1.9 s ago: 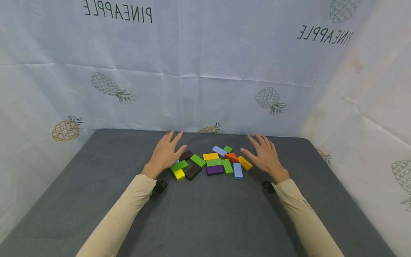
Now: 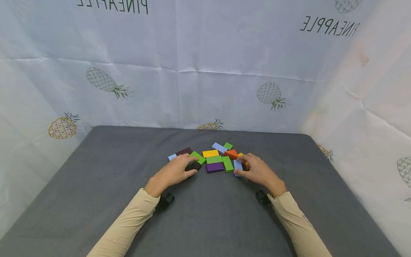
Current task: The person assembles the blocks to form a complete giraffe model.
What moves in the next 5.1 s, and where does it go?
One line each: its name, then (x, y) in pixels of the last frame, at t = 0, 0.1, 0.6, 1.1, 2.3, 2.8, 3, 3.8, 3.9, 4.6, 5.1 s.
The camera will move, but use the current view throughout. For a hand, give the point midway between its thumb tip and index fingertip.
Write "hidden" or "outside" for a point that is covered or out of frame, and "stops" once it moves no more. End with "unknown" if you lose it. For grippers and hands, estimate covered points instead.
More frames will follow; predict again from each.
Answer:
dark brown rectangular block: (193, 168) (193, 168) (194, 170) (194, 172) (197, 179) (198, 179) (199, 179) (200, 179) (200, 179) (202, 180) (204, 182)
light blue rectangular block: (238, 168) (238, 168) (239, 168) (241, 168) (230, 175) (223, 183) (221, 185) (217, 187) (216, 187) (212, 189) (210, 190)
left hand: (197, 168) (197, 170) (195, 172) (194, 174) (198, 182) (200, 183) (201, 183) (199, 182) (200, 183) (203, 185) (206, 190)
right hand: (237, 167) (236, 168) (238, 169) (239, 170) (229, 177) (221, 185) (219, 188) (217, 191) (216, 192) stops

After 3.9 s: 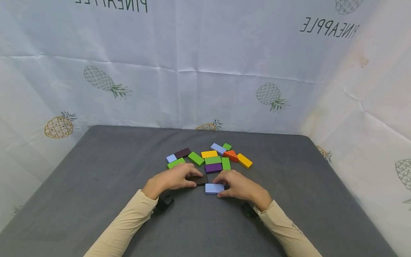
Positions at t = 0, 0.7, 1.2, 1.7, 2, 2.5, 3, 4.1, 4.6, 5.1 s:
dark brown rectangular block: (199, 180) (201, 181) (203, 183) (203, 183) (203, 183) (204, 183) (202, 186) (199, 190) stops
light blue rectangular block: (215, 188) (211, 190) (208, 191) (207, 192) (205, 192) (204, 192) (202, 195) (199, 199) stops
green rectangular block: (226, 164) (226, 164) (226, 164) (226, 164) (226, 164) (226, 164) (226, 164) (231, 169) (231, 172) (228, 178)
left hand: (199, 184) (202, 186) (204, 191) (203, 191) (203, 192) (204, 192) (201, 194) (199, 198) stops
right hand: (215, 193) (215, 194) (213, 195) (214, 195) (213, 196) (215, 190) (222, 179) (231, 176) (229, 175) (226, 179)

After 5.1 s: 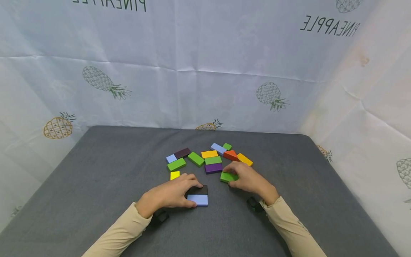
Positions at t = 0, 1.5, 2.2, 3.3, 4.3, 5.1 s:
green rectangular block: (229, 178) (219, 194) (217, 201) (216, 204) stops
right hand: (226, 179) (216, 199) (215, 205) (213, 208) (213, 189) (211, 174)

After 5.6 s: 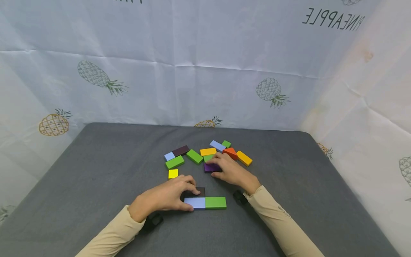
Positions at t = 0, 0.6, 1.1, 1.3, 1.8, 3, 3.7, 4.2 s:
purple rectangular block: (213, 168) (215, 171) (218, 176) (217, 178) (217, 183) (215, 192) stops
right hand: (208, 171) (211, 173) (214, 179) (213, 181) (212, 185) (208, 197) stops

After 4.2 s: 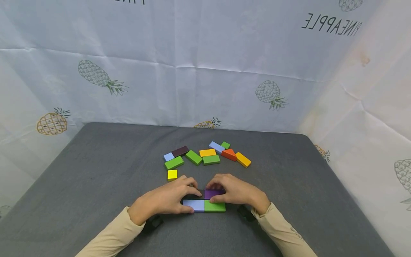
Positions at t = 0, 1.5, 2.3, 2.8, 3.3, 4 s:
green rectangular block: (211, 160) (211, 160) (211, 161) (213, 164) (217, 169) (224, 175)
right hand: (208, 198) (209, 168) (208, 165) (211, 167) (215, 170) (222, 175)

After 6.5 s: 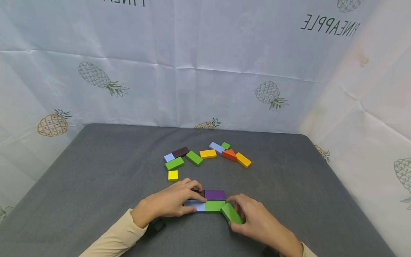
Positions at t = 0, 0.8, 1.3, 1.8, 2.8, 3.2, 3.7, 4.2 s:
green rectangular block: (232, 214) (229, 224) (227, 226) (223, 225) stops
right hand: (228, 217) (225, 227) (226, 232) (223, 229) (219, 217) (216, 216) unknown

